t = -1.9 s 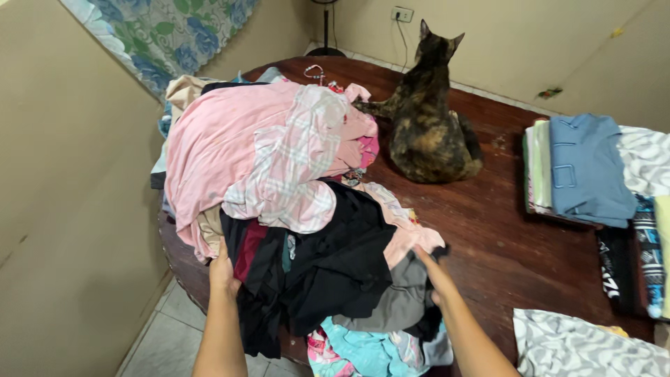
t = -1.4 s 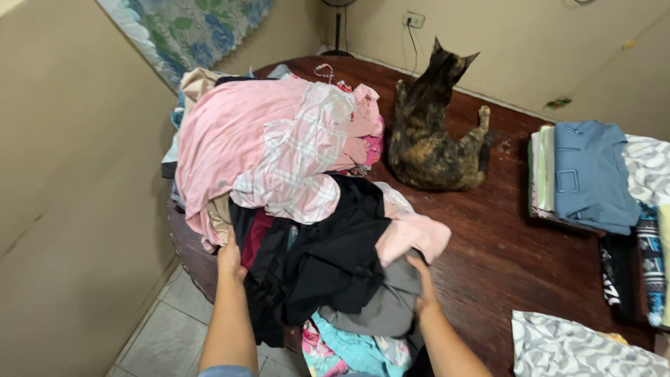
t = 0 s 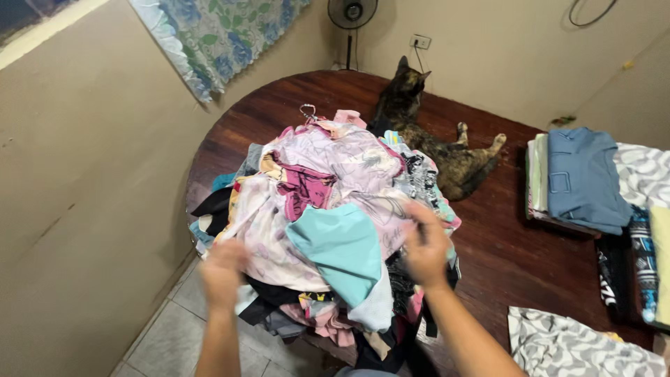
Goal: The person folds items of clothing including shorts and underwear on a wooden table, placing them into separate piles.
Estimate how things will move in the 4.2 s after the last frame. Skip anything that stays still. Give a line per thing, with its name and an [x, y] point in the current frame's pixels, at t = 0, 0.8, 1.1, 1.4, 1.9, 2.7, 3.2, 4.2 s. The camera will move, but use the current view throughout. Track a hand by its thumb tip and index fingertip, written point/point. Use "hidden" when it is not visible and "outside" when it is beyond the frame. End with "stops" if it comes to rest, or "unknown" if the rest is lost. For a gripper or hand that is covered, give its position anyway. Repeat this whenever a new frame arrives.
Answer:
heap of mixed clothes: [325, 230] [334, 235] [328, 249] stops
magenta and cream printed shorts: [335, 168] [335, 168] [335, 168] [335, 168] [355, 178] [415, 300] [535, 345] [507, 376]
bright pink multicolored shorts: [445, 217] [445, 217] [445, 217] [445, 217] [445, 217] [464, 243] [479, 263] [497, 291]
left hand: [236, 247]/[244, 249] [248, 250]/[237, 232] [203, 267]/[194, 266] [418, 271]/[420, 254] [457, 232]/[450, 214] outside [425, 306]/[424, 284] [467, 325]/[459, 316]
right hand: [404, 226]/[409, 207] [429, 253]/[428, 237] [465, 280]/[469, 263] [519, 323]/[513, 304] [551, 368]/[530, 343] [510, 301]/[470, 289] [598, 364]/[596, 306] outside

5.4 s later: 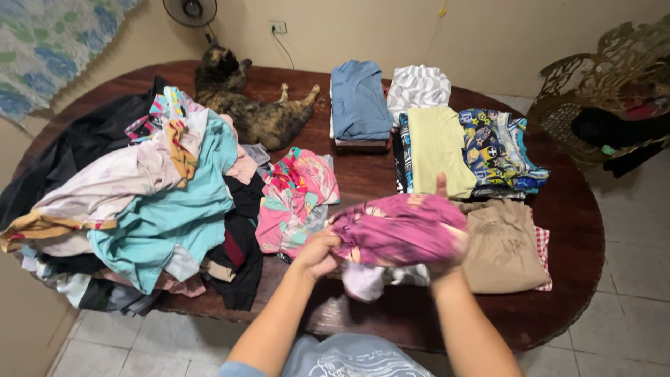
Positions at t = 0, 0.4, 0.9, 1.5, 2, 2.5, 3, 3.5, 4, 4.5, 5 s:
magenta and cream printed shorts: [396, 232] [391, 238] [386, 279] [339, 168] [326, 153] [374, 180] [354, 168] [337, 199] [347, 196] [332, 207] [335, 208]
left hand: [344, 239]/[356, 220] [373, 228]/[393, 183] [304, 207]/[314, 207] [308, 185]/[301, 190] [283, 161]/[278, 149] [319, 196]/[333, 183] [267, 129]/[265, 116] [275, 164]/[269, 153] [283, 169]/[276, 161] [281, 169]/[267, 164] [359, 156]/[358, 152]
right hand: [422, 223]/[420, 180] [382, 239]/[369, 219] [423, 249]/[416, 254] [400, 199]/[416, 201] [394, 188]/[406, 180] [405, 177]/[419, 162] [441, 141]/[449, 136] [432, 169]/[429, 158] [420, 190]/[412, 180] [414, 159]/[423, 155] [360, 146]/[363, 129]

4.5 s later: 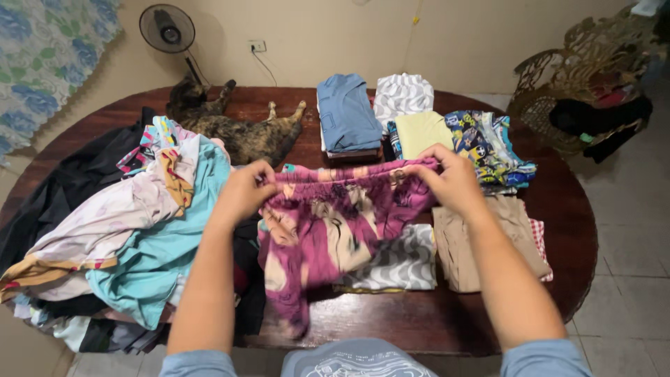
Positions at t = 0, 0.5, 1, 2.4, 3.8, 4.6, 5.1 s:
magenta and cream printed shorts: [335, 225] [340, 226] [312, 226] [350, 238] [399, 269] [388, 219] [400, 252]
left hand: [280, 191]/[266, 187] [357, 173]/[355, 168] [318, 153]/[314, 150] [310, 246]/[331, 232] [352, 247]/[353, 230] [349, 183]/[351, 172] [346, 263]/[355, 255]
right hand: [411, 170]/[420, 166] [358, 162]/[359, 146] [368, 206]/[360, 209] [393, 152]/[403, 148] [424, 214]/[421, 204] [432, 159]/[429, 158] [451, 267]/[451, 266]

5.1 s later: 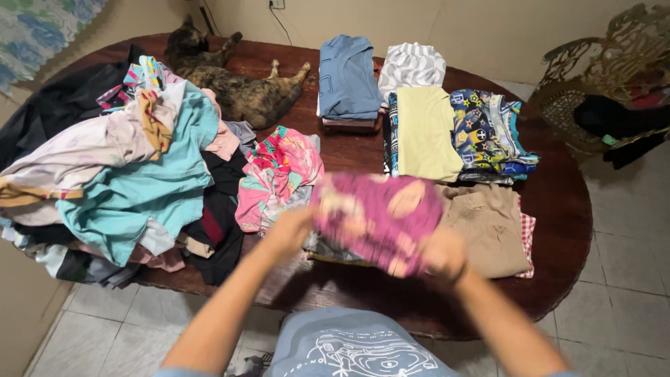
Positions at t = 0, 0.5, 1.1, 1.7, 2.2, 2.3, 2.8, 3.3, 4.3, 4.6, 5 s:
magenta and cream printed shorts: [377, 222] [374, 246] [371, 241] [377, 218] [357, 238] stops
bright pink multicolored shorts: [277, 178] [277, 178] [277, 178] [277, 178] [277, 178] [277, 178] [277, 175] [274, 174] [268, 164] [248, 170] [256, 152]
left hand: [314, 223]/[325, 217] [338, 224]/[331, 217] [335, 246]/[305, 238] [337, 238]/[342, 209] [357, 246]/[352, 206] [355, 251]/[351, 212] [298, 187]/[298, 174] [288, 183]/[296, 174] [245, 209]/[243, 198] [225, 168]/[227, 145] [292, 207]/[299, 204]
right hand: [422, 242]/[424, 241] [412, 242]/[414, 236] [402, 258]/[427, 248] [418, 231]/[417, 212] [357, 222]/[360, 200] [357, 231]/[359, 207] [354, 221]/[364, 194] [329, 182]/[326, 174] [298, 130]/[288, 123] [310, 159]/[304, 161] [257, 194]/[277, 125]

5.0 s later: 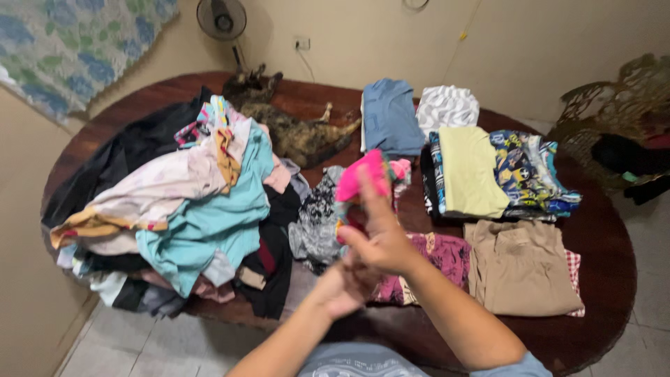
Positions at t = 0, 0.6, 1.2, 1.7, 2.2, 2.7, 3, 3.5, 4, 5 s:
bright pink multicolored shorts: [366, 194] [395, 227] [394, 253] [358, 233] [352, 243] [349, 231] [332, 213] [341, 232] [349, 254] [388, 251]
left hand: [355, 242]/[360, 239] [294, 231]/[316, 232] [417, 260]/[426, 261] [286, 205]/[301, 203] [347, 223]/[372, 222] [281, 228]/[291, 213] [260, 197]/[251, 180] [264, 212]/[257, 207] [233, 227]/[220, 236] [348, 235]/[342, 212]
right hand: [345, 231]/[374, 167] [504, 179]/[528, 183] [382, 217]/[356, 210] [434, 213]/[406, 210] [356, 240]/[366, 216] [432, 190]/[416, 186] [438, 180]/[421, 176] [427, 194]/[433, 186] [437, 229]/[456, 225] [423, 222]/[437, 210]

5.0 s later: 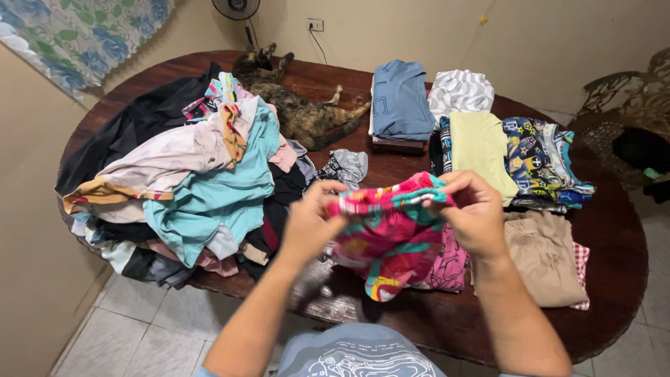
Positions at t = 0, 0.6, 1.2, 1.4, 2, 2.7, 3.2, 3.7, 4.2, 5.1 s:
bright pink multicolored shorts: [389, 230] [415, 208] [416, 267] [414, 261] [414, 245] [416, 250] [402, 253] stops
black and white patterned shorts: [337, 173] [337, 173] [337, 173] [337, 173] [337, 173] [337, 173] [337, 173] [340, 192] [253, 195] [325, 176]
left hand: [350, 214]/[345, 191] [404, 178]/[395, 163] [400, 317]/[397, 302] [400, 293]/[391, 280] [377, 251]/[362, 242] [394, 272]/[383, 247] [386, 262]/[378, 242] [314, 208]/[316, 199] [373, 236]/[348, 223] [293, 185]/[298, 162]
right hand: [427, 203]/[441, 192] [469, 184]/[465, 177] [461, 318]/[450, 306] [455, 291]/[447, 283] [443, 262]/[461, 249] [429, 250]/[438, 231] [391, 246]/[393, 223] [376, 224]/[377, 205] [309, 195]/[299, 203] [372, 150]/[359, 142]

